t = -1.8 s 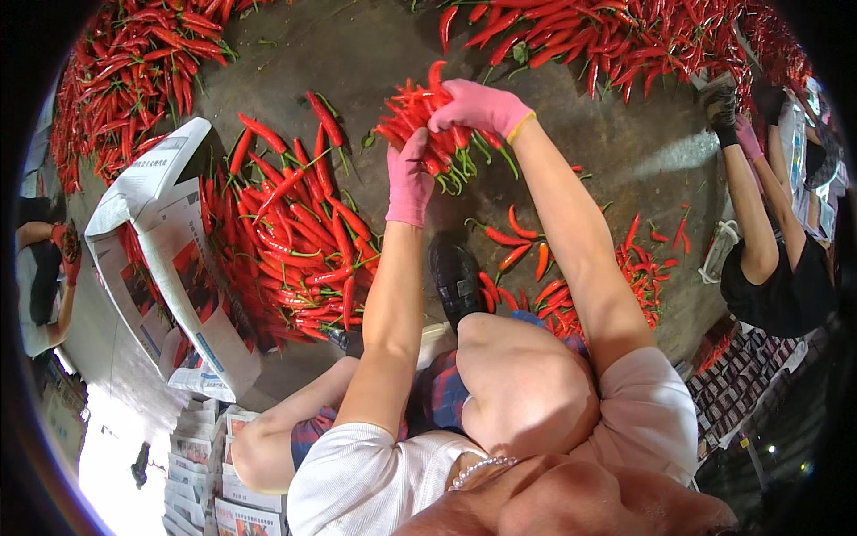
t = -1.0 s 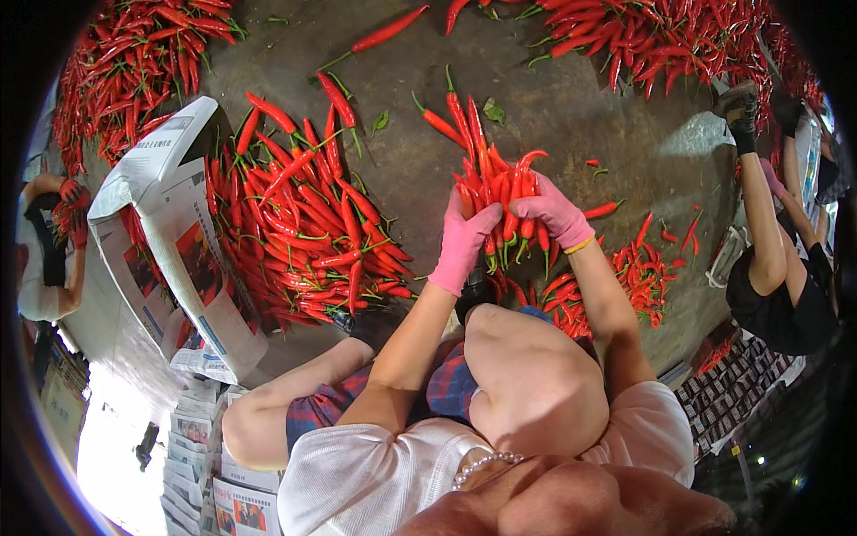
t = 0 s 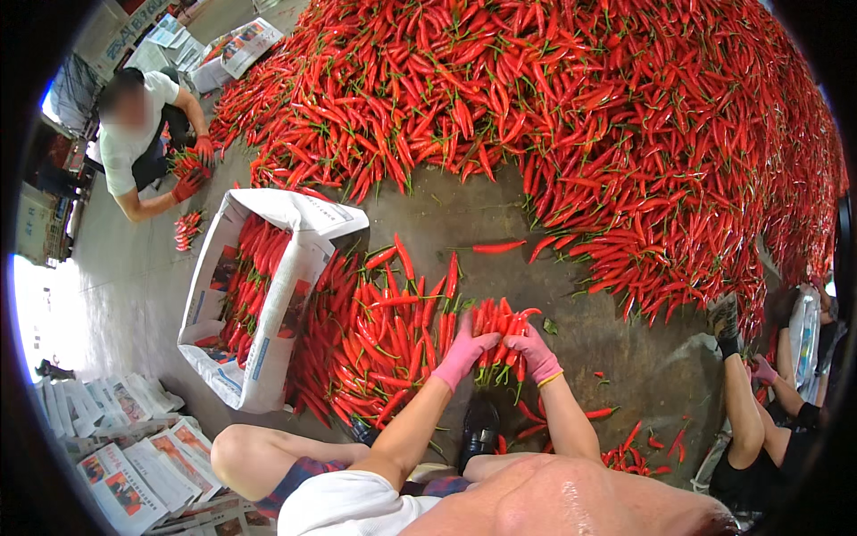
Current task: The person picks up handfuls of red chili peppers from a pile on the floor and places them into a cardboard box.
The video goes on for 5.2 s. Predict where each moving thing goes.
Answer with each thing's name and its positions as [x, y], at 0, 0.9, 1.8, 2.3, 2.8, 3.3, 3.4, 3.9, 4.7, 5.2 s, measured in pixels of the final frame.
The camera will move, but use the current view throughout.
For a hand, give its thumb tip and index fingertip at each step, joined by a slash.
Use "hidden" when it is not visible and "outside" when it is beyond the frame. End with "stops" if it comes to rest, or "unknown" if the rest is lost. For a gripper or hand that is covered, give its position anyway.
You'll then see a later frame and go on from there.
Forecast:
large bunch of red chili peppers: [499, 335] [531, 290] [451, 343] [487, 338] [481, 346] [535, 383] [539, 383] [493, 331] [236, 326] [226, 335]
left hand: [494, 335]/[479, 308] [534, 294]/[518, 263] [439, 346]/[452, 332] [478, 348]/[480, 335] [475, 349]/[481, 338] [539, 389]/[551, 379] [547, 401]/[550, 382] [504, 330]/[513, 320] [239, 330]/[254, 324] [233, 338]/[239, 328]
right hand: [505, 340]/[496, 322] [547, 295]/[538, 283] [441, 341]/[449, 339] [493, 343]/[482, 321] [488, 348]/[481, 340] [535, 372]/[533, 383] [537, 374]/[535, 385] [519, 330]/[508, 303] [235, 326]/[237, 326] [220, 318]/[207, 308]

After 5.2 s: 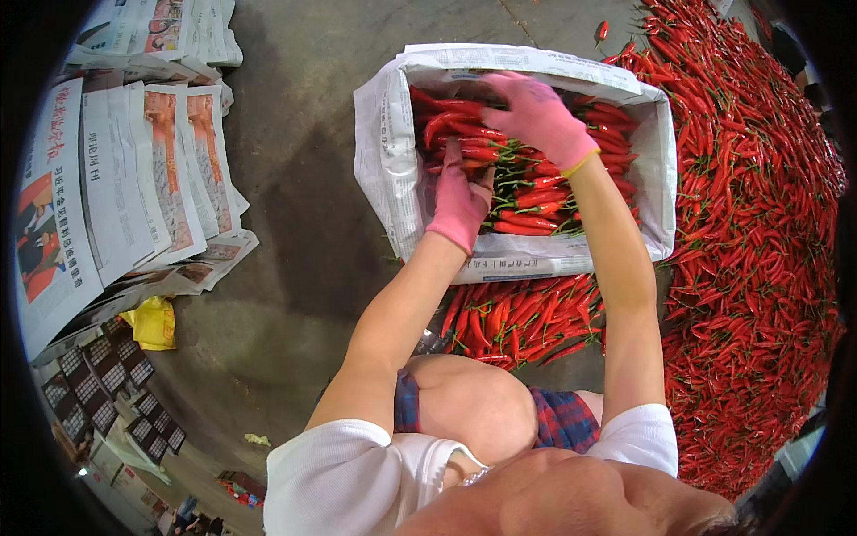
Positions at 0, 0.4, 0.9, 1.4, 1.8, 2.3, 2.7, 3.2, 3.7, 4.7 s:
large bunch of red chili peppers: [462, 138] [461, 130] [462, 135] [464, 146] [461, 145] [459, 147] [461, 145] [457, 145] [508, 162] hidden
left hand: [454, 140]/[465, 135] [471, 158]/[473, 148] [457, 172]/[466, 166] [461, 177]/[471, 176] [458, 186]/[468, 181] [452, 190]/[464, 186] [455, 189]/[462, 183] [481, 204]/[473, 201] [446, 186]/[469, 170] [634, 426]/[636, 411]
right hand: [487, 121]/[479, 80] [495, 105]/[485, 92] [478, 113]/[480, 103] [490, 154]/[501, 145] [491, 162]/[495, 149] [489, 144]/[482, 126] [499, 145]/[501, 131] [491, 132]/[487, 121] [645, 299]/[652, 276] [499, 437]/[510, 440]

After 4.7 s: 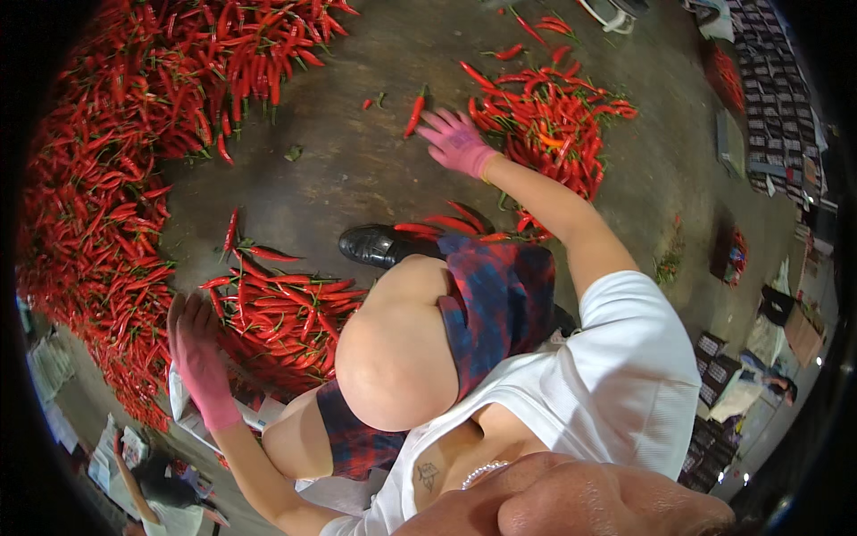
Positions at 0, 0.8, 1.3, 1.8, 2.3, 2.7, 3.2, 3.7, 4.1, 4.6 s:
loose heap of red chili peppers: hidden hidden hidden [230, 58] [220, 60] [226, 85] [269, 77] [267, 88] [266, 155] [266, 155]
left hand: [182, 321]/[182, 293] [275, 239]/[280, 225] [283, 230]/[283, 195] [198, 109]/[187, 108] [211, 52]/[182, 74] [230, 93]/[216, 99] [269, 110]/[228, 110] [249, 111]/[215, 111] [209, 193]/[202, 189] [282, 266]/[265, 274]
right hand: [431, 149]/[423, 131] [520, 212]/[526, 200] [447, 177]/[445, 162] [299, 34]/[302, 25] [214, 50]/[224, 17] [227, 82]/[227, 55] outside [275, 67]/[290, 40] [311, 85]/[306, 76] [290, 173]/[290, 161]

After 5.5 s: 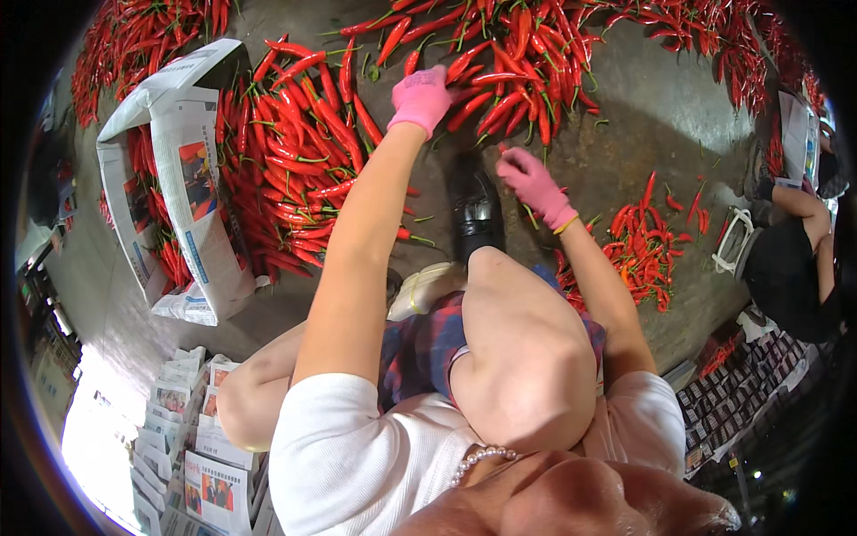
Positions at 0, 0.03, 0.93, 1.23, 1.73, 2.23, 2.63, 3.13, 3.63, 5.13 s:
handful of long red chili peppers: hidden hidden [368, 96] [448, 99] [392, 108] [440, 84] [367, 86] [388, 87] [430, 118] [362, 139]
few small red chili peppers: hidden hidden [518, 92] [543, 168] hidden hidden hidden hidden hidden hidden
few small red chili peppers: hidden hidden hidden hidden hidden hidden [467, 87] [481, 66] [555, 177] [567, 209]
left hand: [459, 92]/[443, 77] [449, 98]/[434, 83] [391, 101]/[379, 94] [450, 118]/[443, 100] [408, 122]/[408, 104] [436, 99]/[429, 86] [394, 96]/[386, 90] [412, 93]/[400, 93] [453, 136]/[445, 119] [395, 143]/[383, 129]
right hand: [501, 170]/[498, 168] [502, 162]/[499, 153] [501, 89]/[501, 78] [541, 166]/[541, 148] [498, 51]/[510, 49] [519, 91]/[512, 79] [487, 104]/[480, 85] [497, 73]/[483, 57] [560, 192]/[561, 177] [552, 212]/[561, 203]

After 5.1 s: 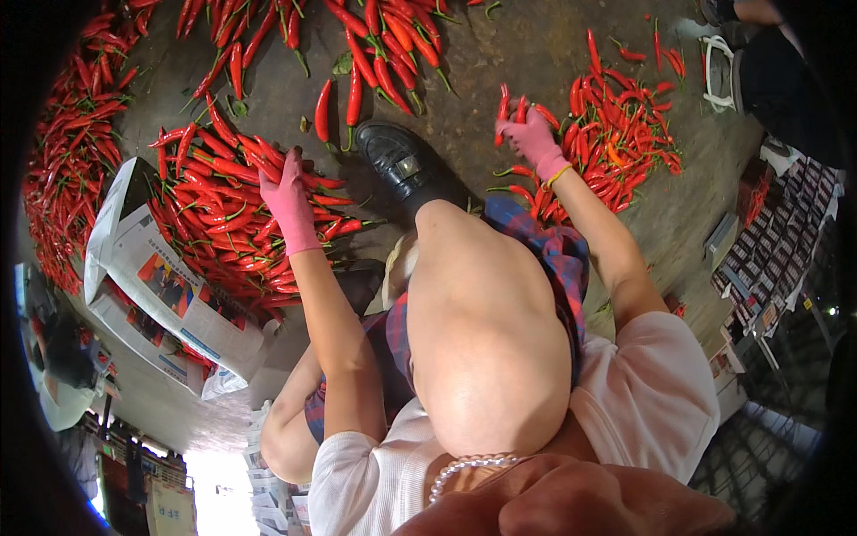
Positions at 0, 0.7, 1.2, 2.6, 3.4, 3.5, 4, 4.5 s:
handful of long red chili peppers: [268, 163] [287, 117] [319, 109] [359, 52] [337, 117] [340, 114] [348, 129] [346, 155]
handful of red chili peppers: hidden hidden hidden [465, 68] [374, 81] [372, 81] [402, 80] [408, 76]
left hand: [296, 148]/[284, 141] [318, 112]/[306, 107] [332, 123]/[317, 108] [364, 74]/[334, 56] [338, 108]/[341, 84] [346, 105]/[344, 85] [339, 120]/[348, 104] [338, 143]/[337, 131]
right hand: [503, 125]/[510, 111] [362, 21]/[368, 0] [426, 69]/[408, 61] [467, 85]/[463, 61] [379, 99]/[365, 78] [368, 102]/[353, 78] [396, 97]/[387, 73] [416, 94]/[412, 73]

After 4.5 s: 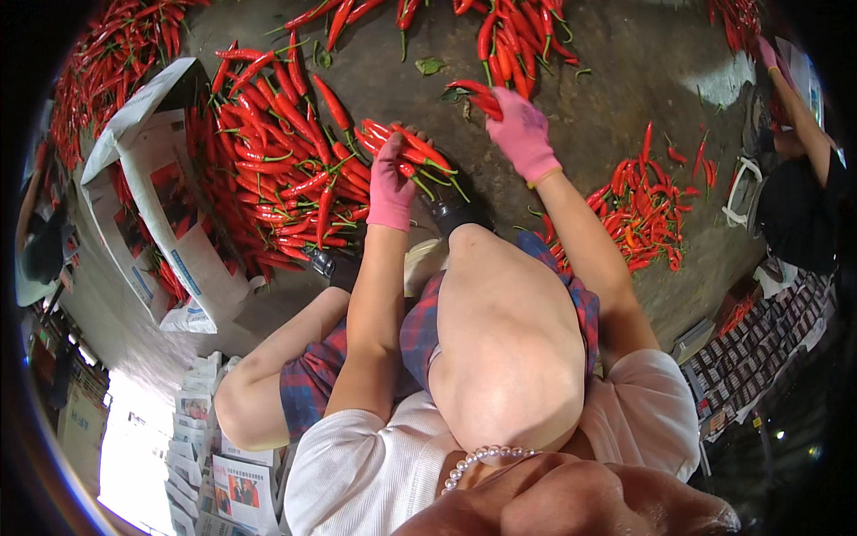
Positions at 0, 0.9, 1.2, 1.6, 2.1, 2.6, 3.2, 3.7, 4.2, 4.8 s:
handful of long red chili peppers: [399, 150] [349, 124] [324, 137] [354, 126] [415, 110] [316, 134] [394, 107] [450, 119] [509, 146] [494, 158]
handful of red chili peppers: [482, 100] [526, 123] [474, 133] [426, 147] [507, 133] [450, 81] [514, 113] [471, 111] [524, 146] [510, 155]
left hand: [397, 136]/[399, 125] [354, 116]/[351, 105] [343, 132]/[340, 128] [375, 126]/[368, 118] [418, 132]/[408, 107] [336, 127]/[335, 115] [403, 94]/[406, 94] [455, 112]/[446, 103] [511, 133]/[511, 131] [502, 160]/[503, 153]
right hand: [483, 120]/[486, 100] [510, 122]/[512, 113] [460, 134]/[462, 124] [418, 153]/[412, 145] [495, 137]/[495, 130] [440, 90]/[443, 67] [499, 111]/[501, 92] [464, 112]/[463, 98] [516, 138]/[514, 126] [509, 159]/[509, 127]

